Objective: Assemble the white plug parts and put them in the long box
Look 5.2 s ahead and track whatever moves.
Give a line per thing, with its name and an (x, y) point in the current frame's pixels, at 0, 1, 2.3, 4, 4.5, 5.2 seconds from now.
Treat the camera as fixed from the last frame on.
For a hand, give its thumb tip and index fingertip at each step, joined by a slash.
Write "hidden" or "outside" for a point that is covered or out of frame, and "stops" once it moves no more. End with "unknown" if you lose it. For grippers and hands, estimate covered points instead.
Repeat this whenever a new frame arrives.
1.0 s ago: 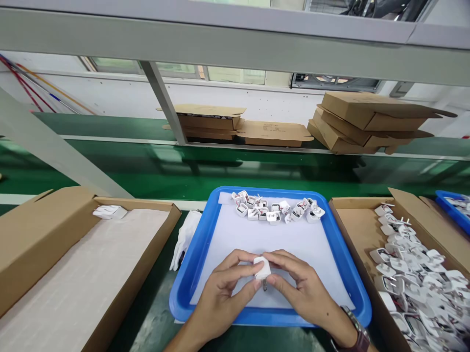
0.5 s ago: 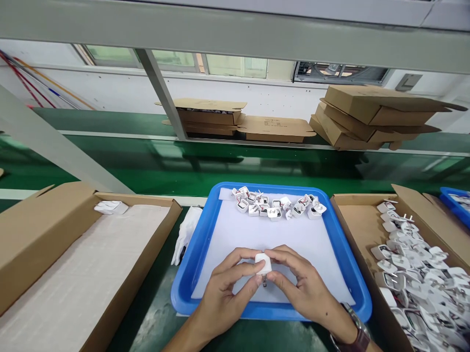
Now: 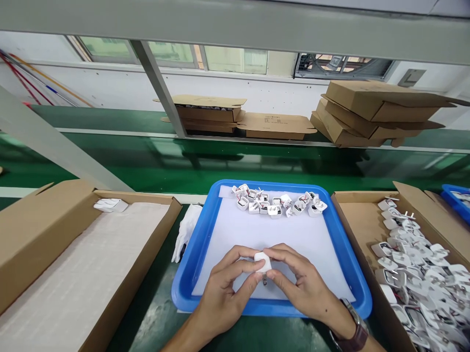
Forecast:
white plug adapter: (262, 262) (261, 259) (270, 259) hidden (125, 205) (125, 205)
white plug adapter: (242, 203) (242, 203) (242, 203) (242, 203) (242, 204) (278, 277)
left hand: (257, 274)/(268, 265) (266, 269)/(267, 249) (265, 273)/(272, 260) (162, 187)/(160, 179) (245, 196)/(243, 189) (281, 293)/(278, 264)
right hand: (270, 272)/(261, 253) (273, 259)/(265, 242) (273, 260)/(271, 241) unknown

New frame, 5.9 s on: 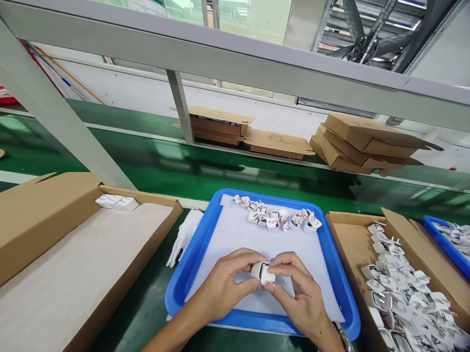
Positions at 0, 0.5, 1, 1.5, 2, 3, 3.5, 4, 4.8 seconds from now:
white plug adapter: (261, 272) (265, 271) (266, 266) (265, 268) (268, 267) (255, 263) (128, 206) (135, 206) (138, 206)
left hand: (264, 283)/(273, 264) (268, 278)/(271, 264) (265, 277)/(274, 264) (262, 276)/(272, 267) (266, 275)/(276, 265) (252, 274)/(258, 254) (140, 202)/(136, 193) (142, 202)/(139, 192) (246, 195)/(245, 189)
right hand: (269, 284)/(268, 273) (270, 284)/(266, 273) (272, 276)/(268, 253) (271, 278)/(266, 256) (272, 275)/(268, 252) (277, 261)/(269, 251) (269, 269)/(262, 255) unknown

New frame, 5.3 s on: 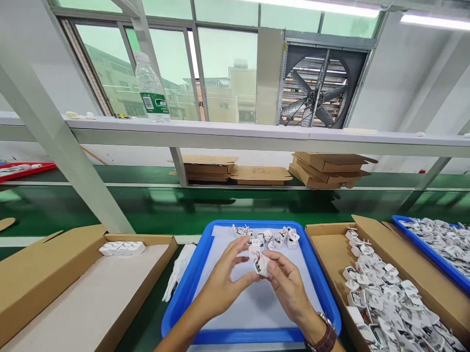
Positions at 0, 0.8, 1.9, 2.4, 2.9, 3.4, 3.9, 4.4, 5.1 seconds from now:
white plug adapter: (260, 262) (239, 271) (242, 269) (247, 269) (247, 270) (247, 271) (248, 273) (247, 275) (137, 249)
left hand: (258, 272)/(260, 244) (240, 272)/(243, 265) (245, 277)/(249, 262) (246, 281)/(248, 269) (244, 282)/(249, 269) (244, 283)/(250, 269) (245, 281)/(251, 269) (248, 283)/(248, 267) (145, 257)/(139, 245)
right hand: (268, 263)/(260, 256) (248, 285)/(244, 272) (252, 280)/(242, 267) (252, 276)/(246, 260) (251, 277)/(244, 262) (251, 279)/(245, 263) (251, 278)/(246, 267) (251, 271)/(249, 266) (251, 275)/(248, 273)

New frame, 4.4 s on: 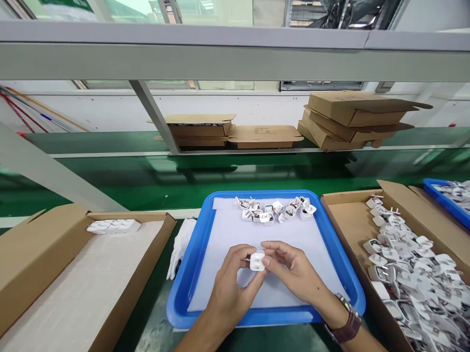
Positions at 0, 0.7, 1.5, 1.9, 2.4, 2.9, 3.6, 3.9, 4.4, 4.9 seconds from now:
white plug adapter: (257, 261) (102, 243) (130, 226) (139, 225) stops
white plug adapter: (245, 204) (245, 204) (245, 204) (245, 204) (229, 196) (258, 258) (267, 276) (252, 259) (250, 267) (251, 263)
left hand: (259, 268)/(258, 252) (114, 253)/(104, 237) (136, 217)/(132, 208) (223, 206)/(223, 198) (244, 198)/(240, 185) (263, 267)/(271, 248) (261, 274)/(271, 260) (256, 266)/(259, 241) (254, 278)/(260, 261) (252, 274)/(255, 254)
right hand: (263, 258)/(259, 246) (262, 258)/(257, 250) (259, 267)/(254, 257) (257, 268)/(251, 259) (262, 263)/(255, 252) (273, 265)/(264, 256) (263, 270)/(258, 258) (271, 264)/(268, 244) (265, 277)/(253, 267) (265, 268)/(262, 262)

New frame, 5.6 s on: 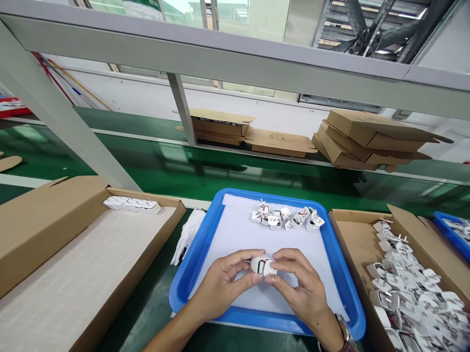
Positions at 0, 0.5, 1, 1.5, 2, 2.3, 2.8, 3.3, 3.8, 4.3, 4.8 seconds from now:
left hand: (262, 276)/(265, 254) (263, 277)/(267, 262) (259, 271)/(261, 264) (257, 269)/(260, 262) (259, 273)/(262, 254) (260, 272)/(266, 256) (259, 277)/(268, 260) (259, 274)/(267, 265) (261, 273)/(271, 258) (262, 274)/(270, 258) (263, 272)/(265, 253)
right hand: (270, 277)/(270, 266) (269, 281)/(268, 266) (265, 283)/(260, 272) (266, 280)/(261, 272) (269, 278)/(262, 269) (267, 279)/(263, 264) (268, 273)/(261, 254) (267, 278)/(260, 256) (268, 272)/(262, 256) (270, 271)/(264, 255) (272, 260)/(264, 251)

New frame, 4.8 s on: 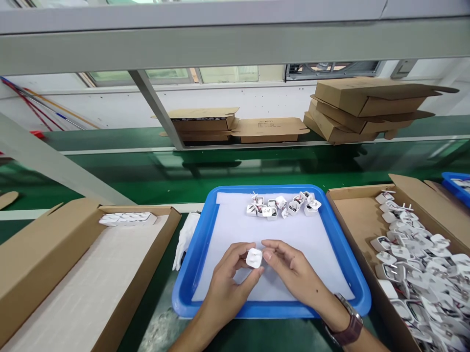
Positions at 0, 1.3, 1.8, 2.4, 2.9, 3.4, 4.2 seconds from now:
white plug adapter: (254, 258) (144, 221) hidden hidden hidden hidden hidden
white plug adapter: (252, 209) (252, 209) (252, 209) (253, 232) (259, 260) (251, 258) (254, 262)
left hand: (259, 265)/(258, 246) (151, 215)/(146, 206) (248, 228)/(248, 195) (263, 253)/(255, 212) (254, 269)/(269, 246) (248, 263)/(257, 245) (251, 260)/(254, 254)
right hand: (265, 253)/(258, 244) (260, 267)/(256, 256) (258, 267)/(255, 259) (272, 254)/(269, 233) (264, 268)/(257, 250) (262, 270)/(252, 262) (257, 279)/(247, 268)

